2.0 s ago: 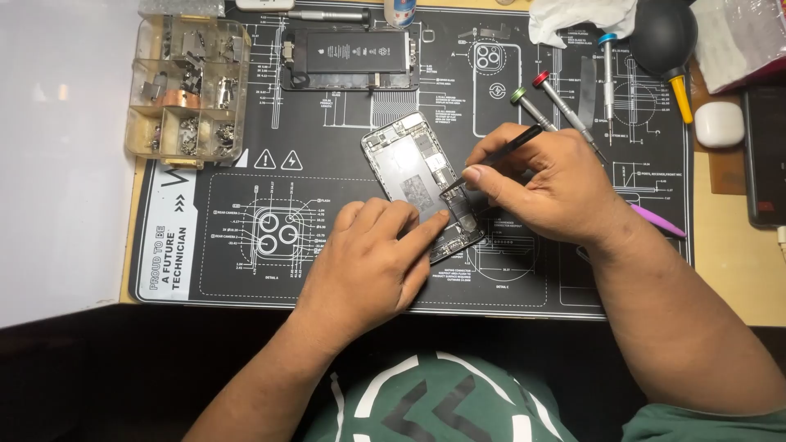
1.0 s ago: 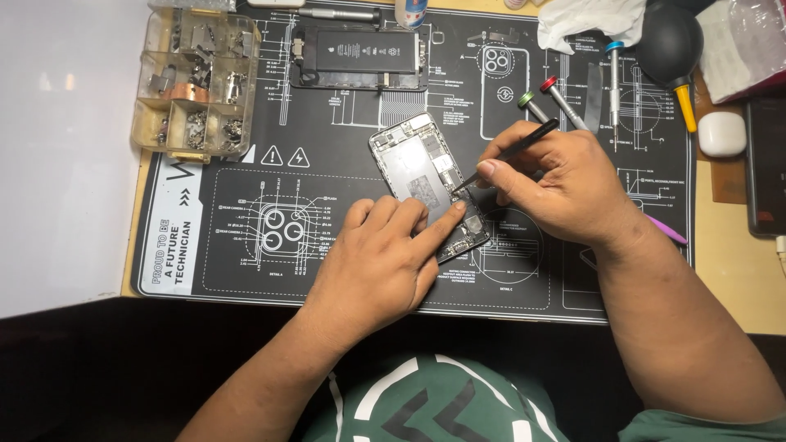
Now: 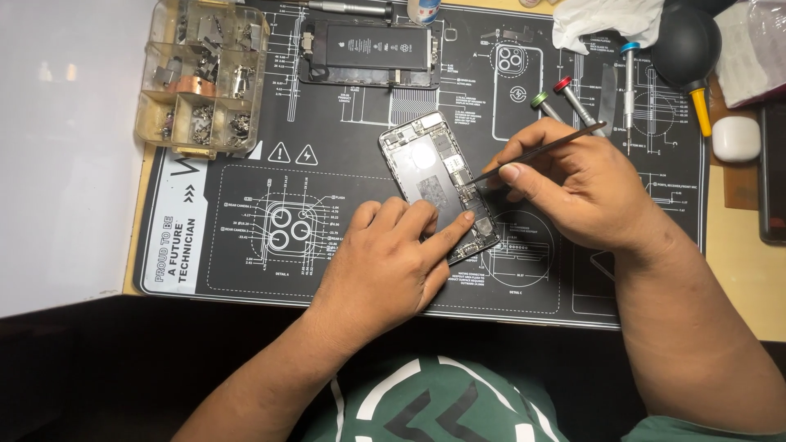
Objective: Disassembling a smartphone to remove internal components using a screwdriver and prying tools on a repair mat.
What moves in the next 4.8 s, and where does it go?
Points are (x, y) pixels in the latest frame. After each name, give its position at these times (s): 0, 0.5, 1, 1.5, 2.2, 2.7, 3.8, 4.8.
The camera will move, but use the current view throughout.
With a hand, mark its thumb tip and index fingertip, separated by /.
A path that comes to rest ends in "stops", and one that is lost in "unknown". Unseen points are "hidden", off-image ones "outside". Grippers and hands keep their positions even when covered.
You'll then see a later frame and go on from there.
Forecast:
black tweezers: (536, 152) (522, 157) stops
left hand: (444, 259)/(466, 219) (441, 256)/(466, 206) (443, 257)/(467, 206) (444, 259)/(469, 206) (444, 256)/(467, 204) (442, 247)/(456, 200) (443, 254)/(463, 203) (444, 253)/(464, 202)
right hand: (506, 169)/(491, 176) (496, 175)/(492, 173) (488, 184)/(491, 179) (488, 184)/(492, 177) (488, 181)/(492, 179) (493, 180)/(485, 194) (491, 179)/(494, 176) (495, 177)/(489, 183)

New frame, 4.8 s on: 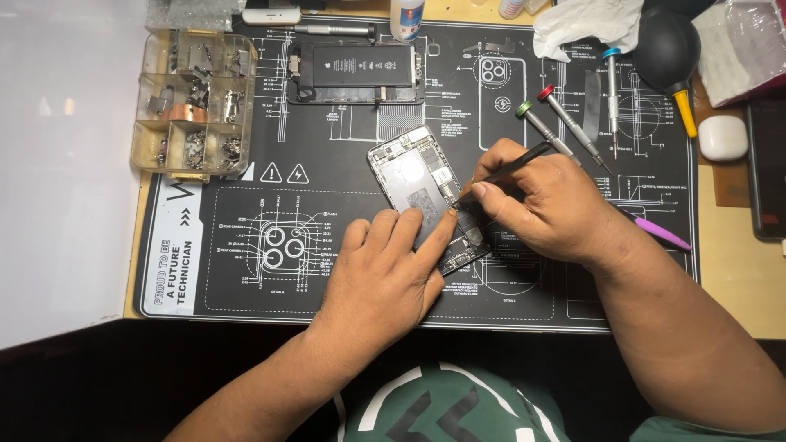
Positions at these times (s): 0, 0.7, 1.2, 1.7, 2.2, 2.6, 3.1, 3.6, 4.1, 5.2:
black tweezers: (502, 172) (504, 171) (504, 173) (505, 173) (503, 172) (504, 169) (528, 169) (521, 187) (516, 191) (514, 191)
left hand: (434, 264)/(450, 214) (434, 252)/(440, 211) (434, 231)/(446, 216) (433, 228)/(446, 214) (431, 226)/(444, 213) (432, 226)/(447, 214) (419, 228)/(443, 210) stops
right hand: (479, 188)/(476, 193) (478, 189)/(477, 190) (478, 184)/(474, 184) (480, 184)/(475, 186) (480, 183)/(476, 185) (478, 182)/(474, 180) (482, 198)/(488, 187) (482, 202)/(467, 195) stops

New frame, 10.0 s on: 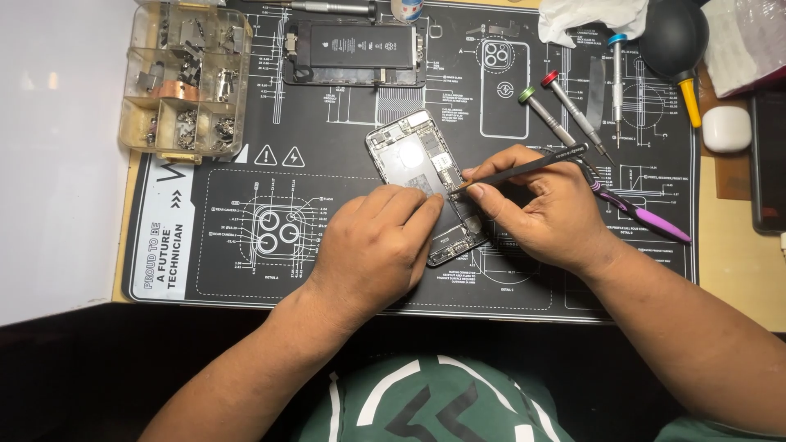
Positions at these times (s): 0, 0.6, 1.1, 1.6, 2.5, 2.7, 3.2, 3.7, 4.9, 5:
left hand: (429, 213)/(437, 200) (436, 216)/(441, 200) (444, 226)/(453, 200) (444, 228)/(454, 200) (445, 225)/(451, 200) (445, 225)/(451, 198) (438, 224)/(448, 198) stops

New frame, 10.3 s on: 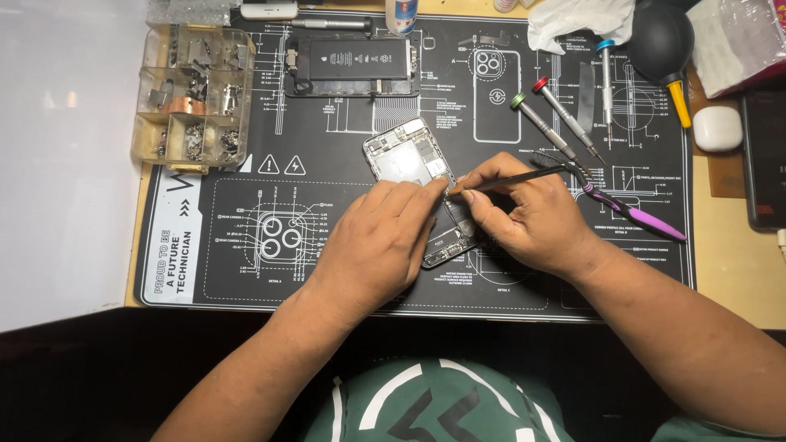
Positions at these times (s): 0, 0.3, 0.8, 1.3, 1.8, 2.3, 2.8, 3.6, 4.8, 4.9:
black tweezers: (508, 180) (512, 178) (507, 193) (511, 189) (508, 197) (511, 192) (510, 191) (513, 185) stops
left hand: (428, 214)/(442, 181) (431, 216)/(443, 180) (430, 216)/(440, 190) (432, 219)/(439, 190) (428, 219)/(438, 182) (430, 221)/(437, 180) (429, 222)/(437, 185) (444, 235)/(454, 212) (436, 232)/(449, 205) (435, 233)/(449, 205)
right hand: (468, 191)/(465, 188) (472, 194)/(472, 187) (467, 210)/(466, 202) (470, 204)/(468, 198) (462, 206)/(464, 201) (468, 204)/(467, 198) (465, 205)/(466, 196) (468, 198)/(470, 194) (473, 194)/(470, 190) (473, 193)/(470, 190)

